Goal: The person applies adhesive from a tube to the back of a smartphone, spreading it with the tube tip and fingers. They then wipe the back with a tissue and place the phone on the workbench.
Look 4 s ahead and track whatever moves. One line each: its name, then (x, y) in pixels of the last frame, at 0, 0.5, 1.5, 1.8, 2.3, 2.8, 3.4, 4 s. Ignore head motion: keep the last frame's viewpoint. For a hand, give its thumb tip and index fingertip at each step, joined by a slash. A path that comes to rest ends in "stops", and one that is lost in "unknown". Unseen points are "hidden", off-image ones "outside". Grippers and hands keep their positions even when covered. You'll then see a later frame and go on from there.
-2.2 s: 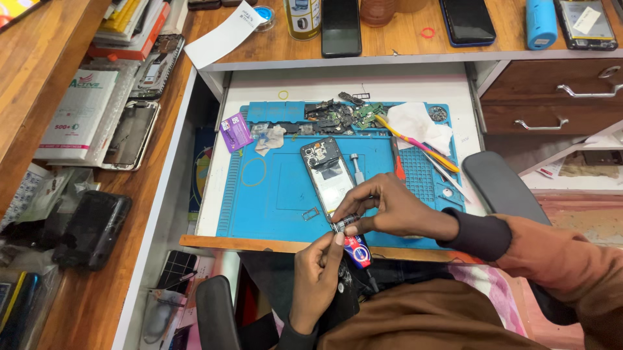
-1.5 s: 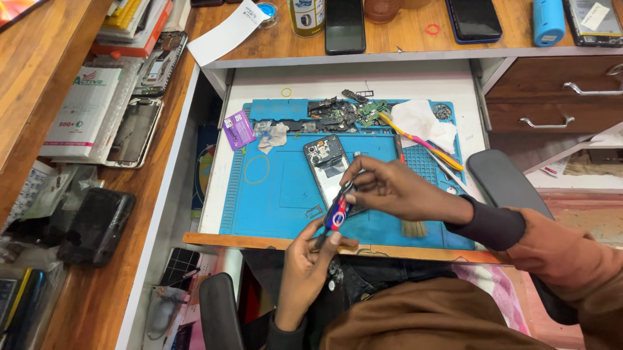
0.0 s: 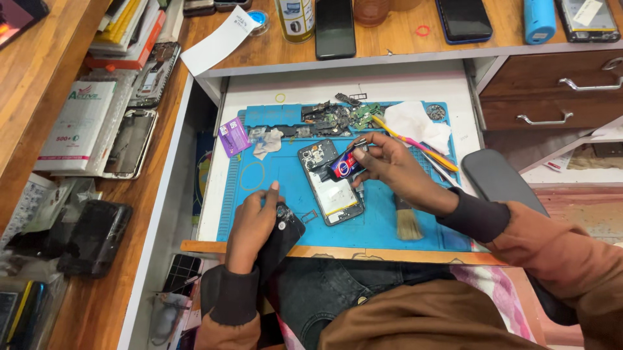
red and blue adhesive tube: (345, 164) (351, 268) (349, 212) (333, 205) (344, 184) (332, 201) (306, 220) (306, 221)
dark smartphone back cover: (279, 240) (287, 245) (283, 218) (260, 242) (293, 228) (306, 243) (310, 253) (309, 253)
left hand: (276, 184)/(280, 202) (251, 176)/(275, 191) (253, 207)/(240, 193) (226, 208)/(254, 183) (268, 207)/(262, 174) (248, 225)/(290, 184) (248, 222)/(294, 179) (252, 227)/(293, 184)
right hand: (358, 153)/(350, 153) (336, 250)/(329, 255) (343, 204)/(332, 202) (347, 196)/(330, 195) (354, 174)/(332, 172) (337, 204)/(322, 185) (316, 225)/(298, 205) (321, 229)/(298, 207)

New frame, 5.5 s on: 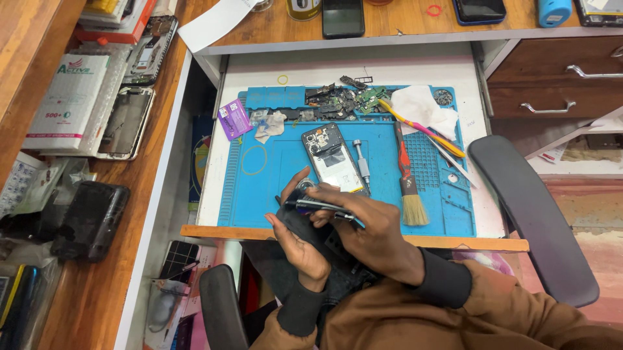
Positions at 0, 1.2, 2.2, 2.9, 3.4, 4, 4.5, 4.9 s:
red and blue adhesive tube: (321, 206) (324, 199) (326, 199) (333, 193) (327, 198) (364, 186) (385, 173) (404, 148)
dark smartphone back cover: (321, 240) (319, 235) (320, 236) (323, 231) (321, 234) (318, 227) (334, 209) (352, 215)
left hand: (261, 219)/(304, 175) (259, 218)/(304, 176) (261, 214)/(304, 168) (265, 217)/(303, 172) (258, 216)/(308, 170) (243, 226)/(282, 166) (282, 255)/(264, 185) (287, 200)/(345, 177)
right hand: (330, 212)/(312, 188) (332, 209)/(320, 183) (335, 207)/(324, 180) (338, 199)/(330, 174) (336, 205)/(325, 180) (369, 185)/(358, 176) (402, 172)/(377, 160) (426, 145)/(395, 137)

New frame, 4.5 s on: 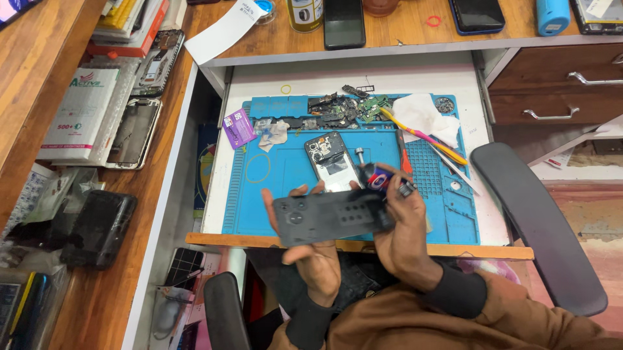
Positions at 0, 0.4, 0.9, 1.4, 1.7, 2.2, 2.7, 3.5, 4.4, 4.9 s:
red and blue adhesive tube: (384, 180) (401, 155) (384, 162) (369, 160) (362, 171) (364, 173) (363, 175) stops
dark smartphone back cover: (333, 216) (351, 221) (324, 226) (308, 216) stops
left hand: (282, 261)/(265, 193) (287, 207)/(344, 184) (290, 207)/(333, 178) (277, 202)/(304, 172) (279, 202)/(307, 173) (283, 202)/(310, 181) (284, 201)/(311, 172) (272, 199)/(307, 170) (287, 200)/(315, 172) (288, 201)/(316, 171)
right hand: (399, 178)/(375, 167) (422, 152)/(392, 144) (398, 163)/(380, 149) (393, 162)/(366, 151) (384, 167)/(357, 161) (383, 167)/(358, 162) (381, 169)/(357, 166) stops

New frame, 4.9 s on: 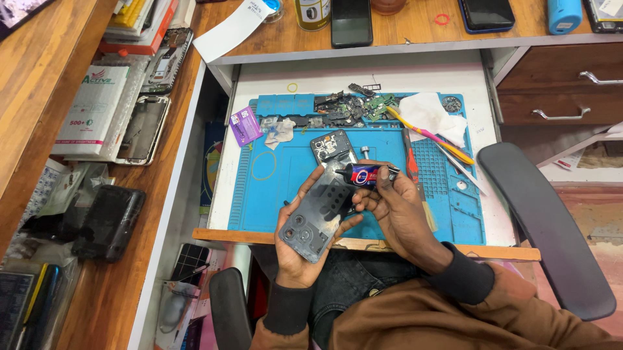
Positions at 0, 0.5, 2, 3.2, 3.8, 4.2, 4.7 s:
red and blue adhesive tube: (367, 175) (367, 176) (367, 176) (330, 222) (317, 238) stops
right hand: (386, 170)/(362, 166) (386, 169)/(362, 167) (384, 170)/(360, 167) (335, 228)/(319, 210) (324, 245)/(307, 226) (323, 243)/(308, 222) (329, 238)/(310, 219)

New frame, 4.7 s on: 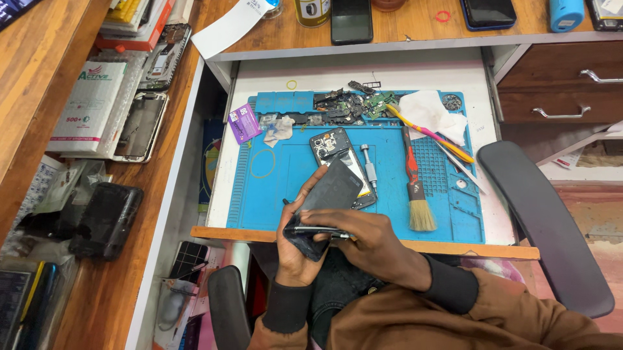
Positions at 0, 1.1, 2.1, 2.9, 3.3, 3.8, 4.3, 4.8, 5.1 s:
red and blue adhesive tube: (317, 231) (322, 227) (324, 221) (326, 218) (326, 217) (330, 211) (336, 206) stops
left hand: (295, 191)/(323, 162) (297, 200)/(320, 174) (299, 192)/(323, 163) (299, 194)/(320, 166) (296, 189)/(321, 161) (295, 196)/(321, 170) stops
right hand: (329, 236)/(309, 217) (327, 234)/(314, 215) (330, 229)/(318, 209) (333, 225)/(319, 204) (334, 224)/(320, 204) (334, 218)/(322, 199) (337, 214)/(327, 194) stops

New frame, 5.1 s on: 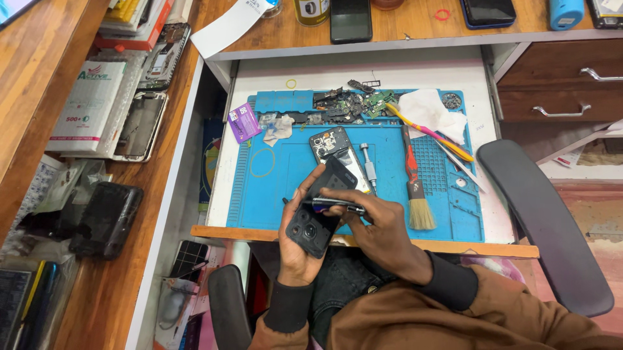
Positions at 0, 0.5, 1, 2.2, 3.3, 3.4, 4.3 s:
red and blue adhesive tube: (334, 204) (335, 205) (334, 204) (339, 197) (348, 191) (348, 193) (347, 187)
dark smartphone back cover: (320, 208) (321, 208) (320, 209) (320, 210) (305, 214) (305, 213) (318, 209)
left hand: (293, 195)/(319, 171) (292, 191)/(320, 167) (294, 192)/(320, 169) (293, 193)/(320, 168) (283, 204)/(294, 157) (281, 202)/(292, 159) (304, 171)/(331, 154)
right hand: (333, 211)/(325, 190) (338, 209)/(324, 189) (338, 209)/(325, 188) (340, 205)/(330, 184) (353, 191)/(340, 180) (351, 193)/(339, 181) (350, 188)/(346, 158)

